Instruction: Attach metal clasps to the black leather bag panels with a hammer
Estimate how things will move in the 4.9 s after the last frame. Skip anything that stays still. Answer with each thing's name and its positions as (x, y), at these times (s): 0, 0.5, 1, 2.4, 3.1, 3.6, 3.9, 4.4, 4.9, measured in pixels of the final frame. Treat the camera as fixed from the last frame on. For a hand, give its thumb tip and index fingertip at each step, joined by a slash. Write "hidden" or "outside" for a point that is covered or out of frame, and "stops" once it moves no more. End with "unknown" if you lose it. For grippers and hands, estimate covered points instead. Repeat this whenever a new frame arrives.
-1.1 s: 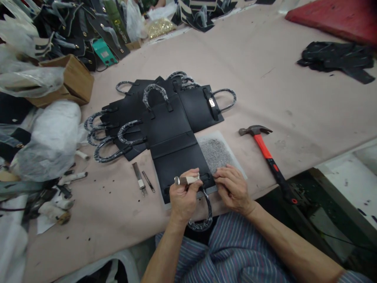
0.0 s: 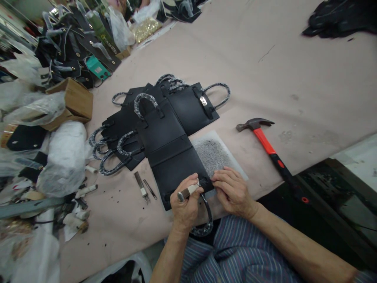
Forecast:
right hand: (220, 189)/(212, 188) (221, 189)/(212, 188) (220, 188)/(212, 188) (221, 188)/(212, 188) (221, 188)/(213, 188) (251, 171)/(247, 166) (269, 160)/(273, 152) stops

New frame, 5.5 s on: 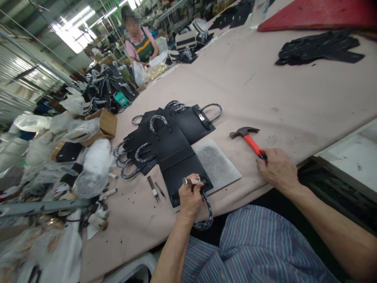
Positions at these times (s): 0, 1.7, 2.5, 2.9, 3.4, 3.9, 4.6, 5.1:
claw hammer with red and black handle: (260, 154) (256, 161) (254, 160) (257, 147) (282, 144) (263, 151) (251, 156) (255, 159)
metal punch with wide pronged head: (192, 182) (194, 177) (196, 177) (198, 177) (200, 177) (200, 178) (197, 178) (215, 198)
left hand: (198, 182)/(200, 180) (201, 183)/(201, 183) (201, 183)/(203, 183) (202, 184)/(204, 184) (202, 184)/(203, 184) (202, 184)/(203, 185) (202, 185)/(203, 185) (205, 188)/(208, 187)
right hand: (259, 157)/(262, 152) (249, 164)/(251, 165) (246, 161)/(249, 164) (243, 168)/(257, 174) (254, 179)/(265, 184) unknown

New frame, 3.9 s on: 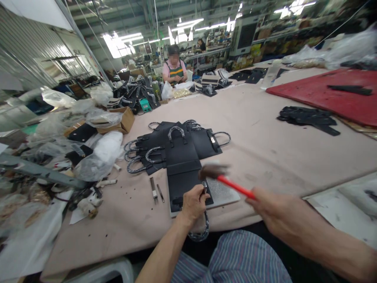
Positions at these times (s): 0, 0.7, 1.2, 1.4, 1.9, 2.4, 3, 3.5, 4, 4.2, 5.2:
claw hammer with red and black handle: (264, 177) (250, 182) (253, 187) stops
metal punch with wide pronged head: (205, 188) (203, 187) (219, 205) (173, 173) (136, 196) stops
left hand: (205, 194)/(206, 195) (205, 194)/(207, 194) (211, 195)/(213, 196) (177, 176)/(177, 178) (141, 200)/(137, 204) (173, 209)/(173, 203) (180, 206)/(183, 202) (177, 205)/(182, 207) (173, 209)/(182, 208) (175, 209)/(184, 205) (146, 199)/(149, 195)

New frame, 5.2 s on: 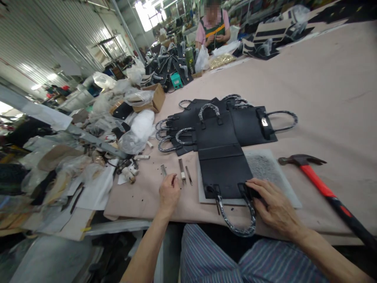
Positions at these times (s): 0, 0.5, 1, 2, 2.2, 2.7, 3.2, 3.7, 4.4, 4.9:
narrow flat metal pronged punch: (182, 171) (181, 170) (180, 174) (211, 187) (212, 188) (214, 189) (215, 189) (216, 197) (220, 186) (222, 183)
left hand: (175, 179)/(178, 176) (185, 175)/(181, 177) (185, 176)/(180, 177) (218, 188)/(220, 184) (220, 189)/(221, 185) (220, 190)/(223, 186) (221, 190)/(224, 186) (219, 194)/(224, 192) (222, 188)/(227, 184) (224, 187)/(228, 184)
right hand: (255, 197)/(245, 186) (255, 197)/(245, 186) (256, 197)/(246, 185) (256, 196)/(245, 184) (257, 197)/(246, 185) (257, 197)/(246, 184) (257, 196)/(246, 184) (257, 196)/(246, 185) (257, 196)/(246, 184) (284, 192)/(276, 179)

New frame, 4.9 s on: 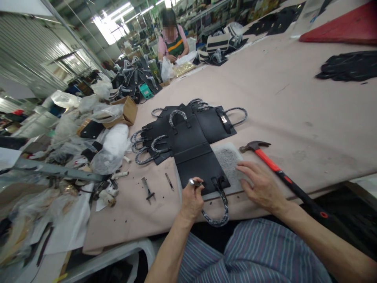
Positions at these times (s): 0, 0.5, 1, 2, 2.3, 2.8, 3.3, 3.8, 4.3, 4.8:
claw hammer with red and black handle: (278, 171) (277, 179) (235, 187) (261, 170) (285, 170) (283, 175) stops
narrow flat metal pronged punch: (195, 183) (197, 178) (200, 179) (199, 178) (199, 178) (189, 179) (186, 182) (188, 185) stops
left hand: (199, 186)/(202, 182) (200, 186)/(202, 183) (200, 186)/(203, 184) (200, 187)/(204, 184) (202, 186)/(203, 182) (196, 183)/(199, 182) stops
right hand: (244, 178)/(235, 168) (265, 174)/(270, 179) (232, 189)/(246, 195) (250, 176)/(265, 186) (275, 169)/(280, 175) (224, 183)/(214, 175) stops

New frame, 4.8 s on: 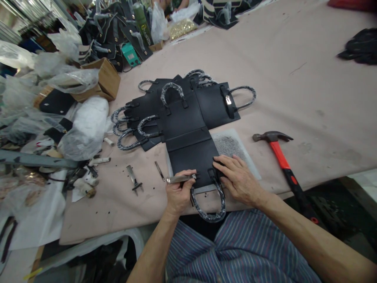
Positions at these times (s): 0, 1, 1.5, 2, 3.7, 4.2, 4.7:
claw hammer with red and black handle: (286, 167) (286, 167) (286, 167) (286, 167) (312, 161) hidden (301, 199)
narrow flat metal pronged punch: (181, 179) (180, 175) (184, 176) (189, 173) (201, 169) (201, 167) (201, 171)
left hand: (193, 178)/(192, 174) (192, 174)/(190, 170) (196, 176)/(196, 172) (198, 175)/(201, 172) (201, 178)/(204, 175) stops
right hand: (224, 176)/(212, 165) (225, 176)/(213, 165) (224, 176)/(213, 165) (225, 176)/(213, 165) (306, 160)/(287, 170) unknown

